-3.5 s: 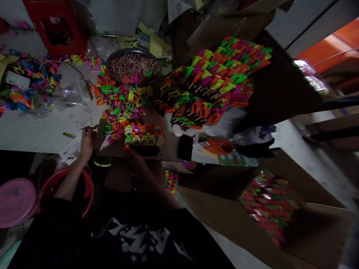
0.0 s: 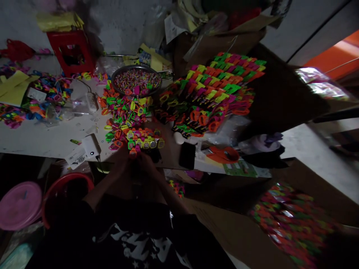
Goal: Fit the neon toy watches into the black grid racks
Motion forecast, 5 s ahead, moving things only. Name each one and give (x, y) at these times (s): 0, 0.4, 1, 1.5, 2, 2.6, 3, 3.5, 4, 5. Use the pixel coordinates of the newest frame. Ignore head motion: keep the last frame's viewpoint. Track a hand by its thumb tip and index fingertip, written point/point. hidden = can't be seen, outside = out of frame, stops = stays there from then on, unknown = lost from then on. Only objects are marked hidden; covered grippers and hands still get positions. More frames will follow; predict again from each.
orange toy watch: hidden hidden (121, 143) (156, 153) (147, 152) (146, 149) stops
pink toy watch: hidden hidden hidden hidden (114, 144) (112, 151) (132, 169) (152, 151) (149, 150) (148, 148)
left hand: (133, 157)/(134, 154) (123, 153)/(124, 144) (124, 148)/(119, 145) (131, 163)/(128, 162) (110, 152)/(112, 146) (110, 150)/(110, 150) (130, 165)/(129, 162) (115, 149)/(113, 144) (117, 147)/(114, 144) (114, 147)/(115, 153)
right hand: (137, 157)/(134, 154) (141, 156)/(139, 152) (141, 165)/(138, 159) (145, 158)/(143, 157) (142, 157)/(140, 155) (147, 158)/(146, 153) (133, 172)/(128, 168) (146, 155)/(146, 156) (146, 155)/(144, 152) (150, 156)/(148, 151)

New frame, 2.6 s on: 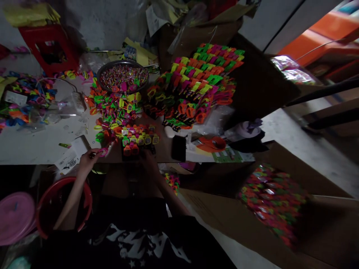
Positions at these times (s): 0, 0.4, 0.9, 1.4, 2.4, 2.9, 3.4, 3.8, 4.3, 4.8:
pink toy watch: (103, 152) (124, 169) (144, 149) (141, 147) (139, 146) hidden hidden hidden hidden (138, 146)
orange toy watch: hidden hidden hidden (111, 139) (110, 141) (124, 151) (159, 147) (147, 153) (142, 148) hidden
orange toy watch: hidden hidden hidden (106, 136) (102, 140) (116, 154) (123, 152) (114, 147) (118, 149) (140, 161)
left hand: (101, 152)/(101, 152) (121, 166)/(120, 162) (106, 150)/(104, 146) (109, 148)/(105, 145) (105, 148)/(107, 155) (119, 163)/(119, 168) (123, 163)/(124, 163) (119, 162)/(123, 166) (124, 163)/(129, 167) (138, 176)/(140, 179)
right hand: (139, 156)/(138, 151) (126, 172)/(121, 168) (139, 153)/(138, 154) (139, 153)/(137, 151) (143, 154)/(140, 149) (125, 163)/(122, 162) (149, 155)/(145, 154) (142, 157)/(141, 155) (140, 153)/(138, 152) (138, 170)/(137, 163)

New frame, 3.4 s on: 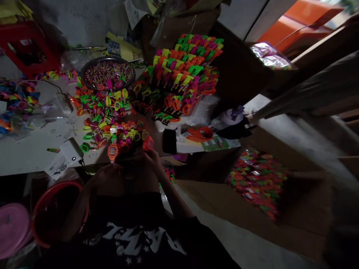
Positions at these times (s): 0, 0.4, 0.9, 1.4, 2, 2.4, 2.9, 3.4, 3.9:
orange toy watch: (148, 143) (139, 150) (133, 146) hidden hidden hidden hidden hidden hidden
orange toy watch: (113, 152) (103, 148) (107, 150) (130, 159) (142, 146) (137, 143) (136, 140) (136, 140) hidden
left hand: (114, 163)/(115, 163) (109, 162)/(115, 166) (113, 163)/(120, 166) (130, 175)/(132, 177) unknown
right hand: (138, 152)/(135, 152) (134, 155)/(133, 153) (131, 151)/(129, 150) (129, 169)/(128, 161) (135, 147)/(135, 150) (134, 149)/(131, 148) (131, 147)/(130, 145) stops

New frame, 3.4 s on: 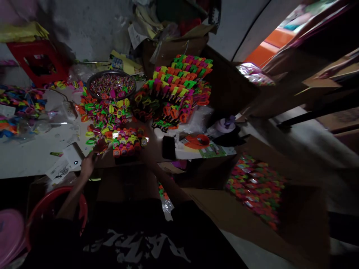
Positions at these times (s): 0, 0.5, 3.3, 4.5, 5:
orange toy watch: (101, 146) (104, 143) hidden (102, 150) (125, 170)
left hand: (97, 156)/(97, 152) (102, 155)/(103, 152) (134, 155)/(130, 143) (100, 156)/(98, 152) (127, 177)/(124, 172)
right hand: (133, 153)/(131, 151) (132, 153)/(129, 151) (135, 153)/(134, 152) (132, 155)/(131, 150) (126, 175)/(124, 173)

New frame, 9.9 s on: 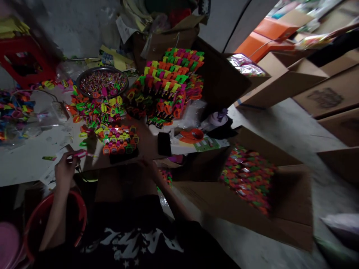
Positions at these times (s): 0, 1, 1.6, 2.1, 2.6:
green toy watch: (83, 144) (83, 144) (85, 143) (85, 143) (138, 162)
left hand: (79, 159)/(78, 155) (92, 158)/(91, 154) (93, 148)/(89, 152) (92, 148)/(89, 152) (127, 166)/(128, 163)

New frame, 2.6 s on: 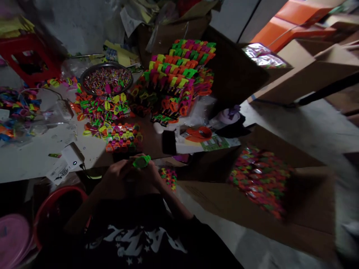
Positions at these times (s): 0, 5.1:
black grid rack with watches: (124, 141) (138, 120)
right hand: (132, 167)/(132, 161) (169, 143)/(170, 136)

